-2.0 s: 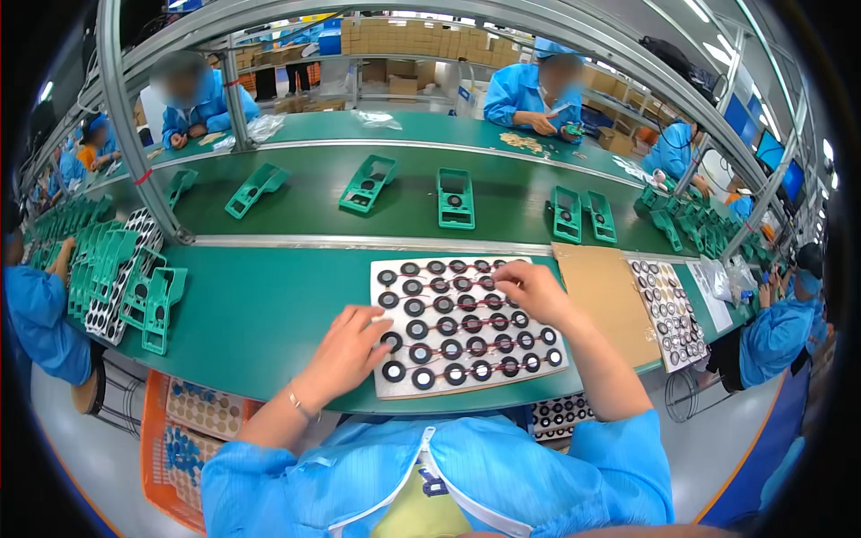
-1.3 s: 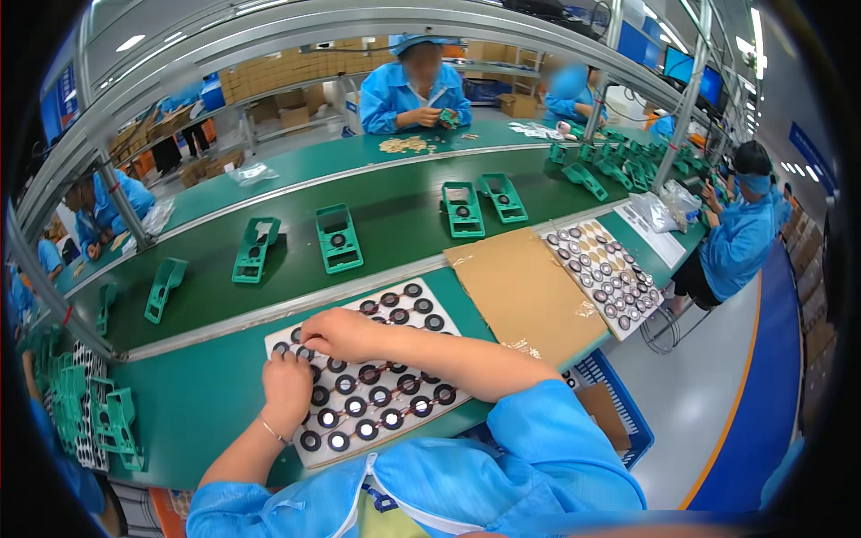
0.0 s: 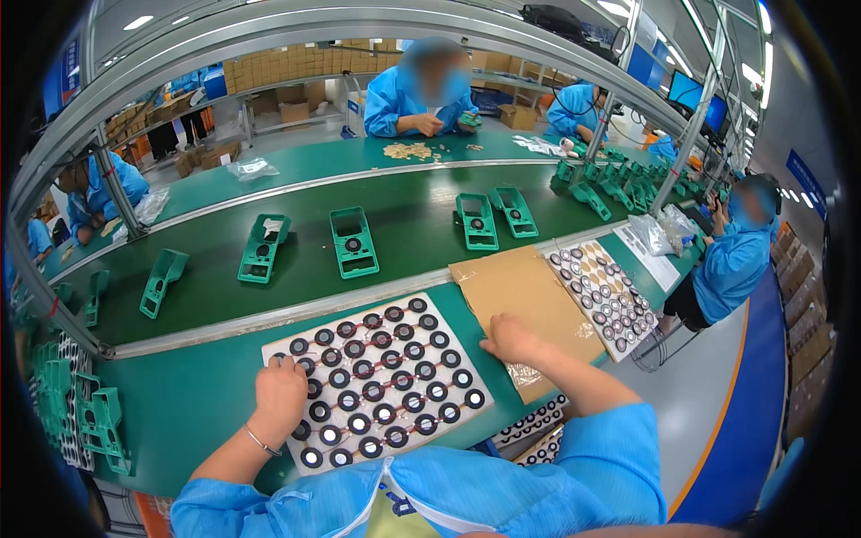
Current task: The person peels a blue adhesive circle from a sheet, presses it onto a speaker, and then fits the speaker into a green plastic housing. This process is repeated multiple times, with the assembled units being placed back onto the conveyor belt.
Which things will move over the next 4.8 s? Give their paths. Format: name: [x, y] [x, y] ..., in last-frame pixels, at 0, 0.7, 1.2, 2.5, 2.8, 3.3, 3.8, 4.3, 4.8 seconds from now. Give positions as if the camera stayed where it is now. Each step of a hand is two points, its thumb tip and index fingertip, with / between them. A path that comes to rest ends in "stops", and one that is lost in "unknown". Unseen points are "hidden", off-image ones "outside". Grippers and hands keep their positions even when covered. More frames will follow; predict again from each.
brown cardboard sheet: [527, 312] [510, 330] [502, 318] stops
green plastic housing: [264, 249] [264, 249] [264, 249] [264, 249] [264, 249] [264, 249] [335, 266] [342, 296] [340, 292]
round black wired speaker: hidden hidden [345, 335] [360, 286] [349, 298] [364, 276] [363, 270] [341, 302] [341, 298]
blue film circle: hidden hidden [348, 338] [296, 381] [285, 388] stops
left hand: [296, 385]/[294, 381] [287, 373]/[283, 365] [334, 324]/[339, 324] [283, 382]/[284, 381] [272, 387]/[270, 388] [274, 277]/[255, 264] [333, 287]/[335, 283] [346, 333]/[341, 325] [347, 335]/[340, 317]
right hand: [483, 343]/[497, 325] [465, 361]/[478, 353] [358, 315]/[340, 335] [373, 287]/[357, 272] [368, 306]/[348, 289] [372, 290]/[363, 269] [371, 293]/[369, 267] [363, 325]/[346, 306] [362, 321]/[346, 298]

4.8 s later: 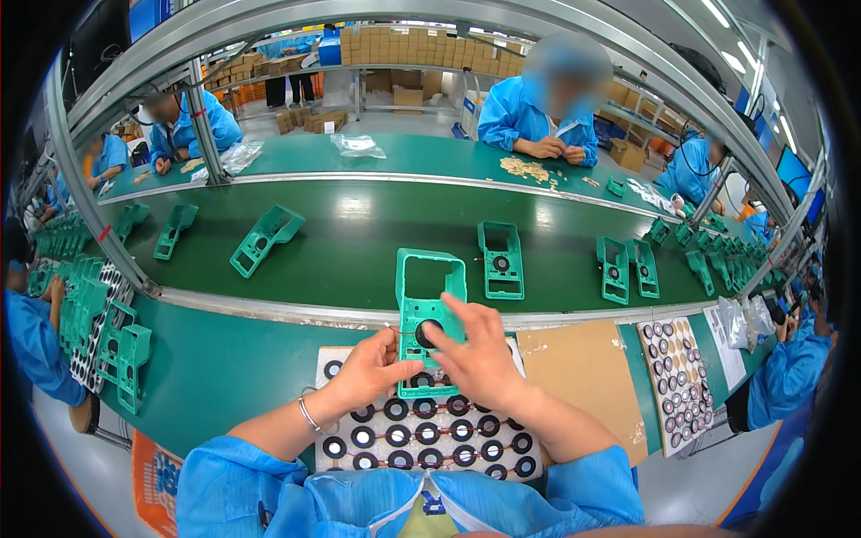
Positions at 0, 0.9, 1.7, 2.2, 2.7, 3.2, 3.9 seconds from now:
green plastic housing: [429, 323] [355, 262] [382, 261] stops
green plastic housing: [265, 241] [265, 241] [265, 241] [265, 241] [265, 241] [265, 241] [297, 242]
round black wired speaker: [429, 334] [354, 265] [382, 263] stops
round black wired speaker: [334, 369] [334, 369] [334, 369] [421, 361] [427, 362] [442, 339] [439, 328]
left hand: [420, 367]/[417, 343] [327, 272]/[318, 261] [349, 357]/[346, 361] [404, 349]/[407, 342] [411, 366]/[415, 366] [316, 376]/[318, 377] [272, 245]/[254, 228]
right hand: [441, 356]/[433, 329] [440, 332]/[439, 323] [422, 359]/[420, 355] [426, 379]/[417, 344] [425, 383]/[423, 347] [452, 341]/[439, 316] [445, 345]/[439, 320]

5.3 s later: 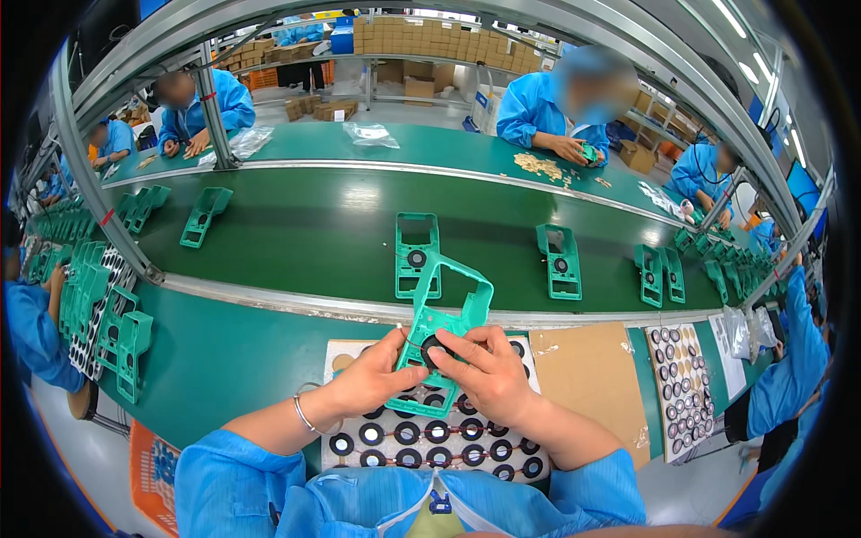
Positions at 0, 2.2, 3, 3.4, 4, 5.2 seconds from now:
green plastic housing: [439, 336] [401, 262] stops
round black wired speaker: [435, 351] [401, 265] stops
round black wired speaker: hidden hidden [397, 358] [412, 366] [435, 377] [447, 346]
left hand: [426, 369]/[432, 340] [363, 344]/[361, 340] [387, 358]/[395, 350] [380, 363]/[384, 364] [430, 373]/[433, 381] [410, 371]/[411, 374]
right hand: [453, 370]/[437, 353] [422, 345]/[425, 337] [408, 392]/[410, 369] [397, 390]/[401, 355] [445, 393]/[438, 359] [455, 352]/[445, 336]

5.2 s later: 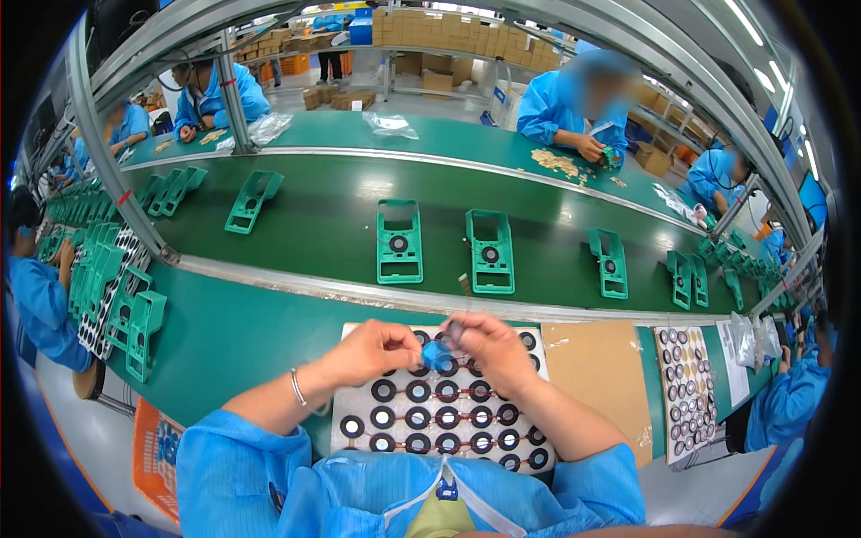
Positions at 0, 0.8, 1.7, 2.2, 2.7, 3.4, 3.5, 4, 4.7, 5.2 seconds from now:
green plastic housing: [253, 202] [253, 202] [370, 264] [437, 329] [438, 330] [428, 332] [429, 333] [423, 326] [448, 327] [452, 330]
round black wired speaker: [455, 331] [431, 330] [457, 311] [433, 341] [426, 344] [418, 346] [419, 347] [416, 340] [437, 347] [452, 340]
blue film circle: [435, 355] [358, 340] stops
left hand: [417, 352]/[419, 355] [320, 274]/[319, 270] [371, 284]/[381, 266] [430, 364]/[433, 326] [435, 368]/[437, 332] [434, 369]/[436, 329] [432, 372]/[435, 328] [427, 342]/[429, 318] [431, 357]/[428, 336] [428, 349]/[435, 329]
right hand: [462, 336]/[454, 320] [457, 339]/[446, 318] [467, 338]/[471, 317] [447, 362]/[441, 342] [443, 363]/[441, 343] [445, 363]/[442, 343] [445, 364]/[443, 342] [431, 382]/[433, 337] [444, 349]/[446, 331] [453, 332]/[441, 326]

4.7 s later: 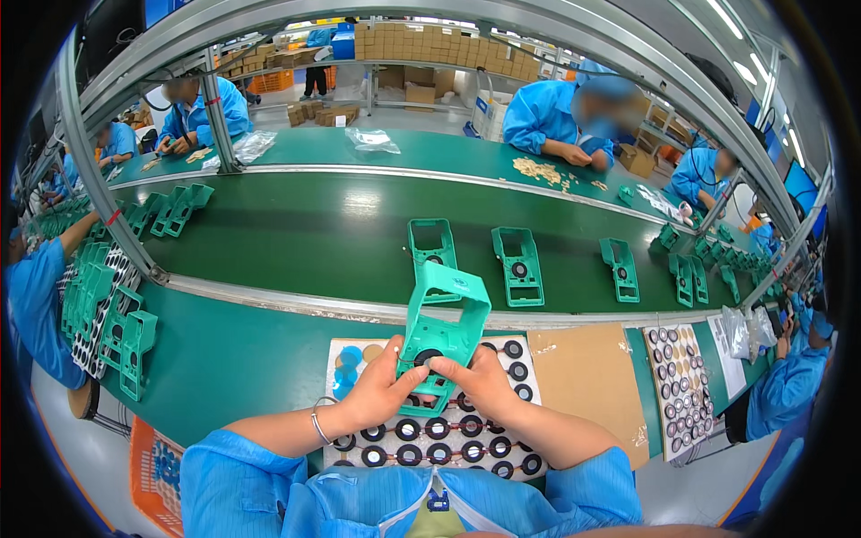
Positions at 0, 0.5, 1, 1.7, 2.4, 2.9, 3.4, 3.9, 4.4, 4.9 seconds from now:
green plastic housing: [439, 340] [438, 344] [379, 265] [393, 259] stops
round black wired speaker: [429, 360] [437, 354] [380, 267] [394, 262] stops
round black wired speaker: [405, 353] [405, 353] [405, 353] [418, 366] [433, 383] [437, 358] [433, 360] stops
blue film circle: hidden hidden hidden hidden [431, 384] hidden hidden hidden hidden [427, 363]
left hand: [424, 370]/[419, 349] [420, 362]/[426, 343] [373, 263]/[371, 256] [417, 360]/[419, 351] [426, 360]/[430, 359] [420, 365]/[423, 366] stops
right hand: [436, 361]/[437, 344] [444, 345]/[432, 339] [473, 324]/[461, 320] [452, 339]/[456, 328] [450, 367]/[422, 369] [430, 381]/[439, 345] [427, 381]/[434, 349] [434, 365]/[428, 343] [426, 380]/[428, 351] [433, 369]/[422, 344]

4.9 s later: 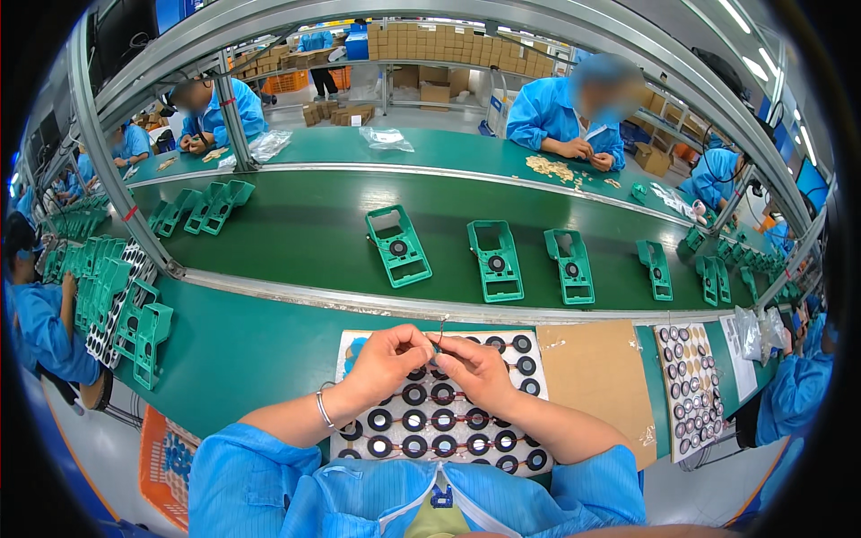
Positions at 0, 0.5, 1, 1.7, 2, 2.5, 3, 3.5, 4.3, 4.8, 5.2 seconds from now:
green plastic housing: [151, 344] [151, 344] [151, 344] [151, 344] [151, 344] [153, 334] [215, 323] [390, 354] [389, 349] [378, 337] [396, 345]
round black wired speaker: [436, 352] [437, 348] [448, 328] [454, 332] [452, 332] [457, 324] [456, 328] [396, 360] [399, 363] [387, 353] [402, 365]
blue film circle: [435, 355] [434, 348] [384, 341] [378, 343] [378, 343] [378, 343] [378, 343] hidden hidden hidden hidden
left hand: [429, 351]/[428, 356] [428, 347]/[427, 352] [370, 344]/[370, 345] [335, 335]/[326, 335] [218, 311]/[195, 295] [161, 332]/[143, 342] [212, 311]/[217, 314] [381, 368]/[382, 347] [386, 381]/[380, 348] [370, 373]/[368, 339] [386, 385]/[382, 356]
right hand: [439, 360]/[429, 336] [448, 350]/[431, 330] [468, 325]/[445, 314] [469, 328]/[451, 318] [466, 325]/[449, 318] [472, 319]/[456, 310] [467, 330]/[460, 311] [406, 379]/[399, 357] [404, 382]/[392, 361] [422, 356]/[432, 332] [399, 366]/[395, 351]

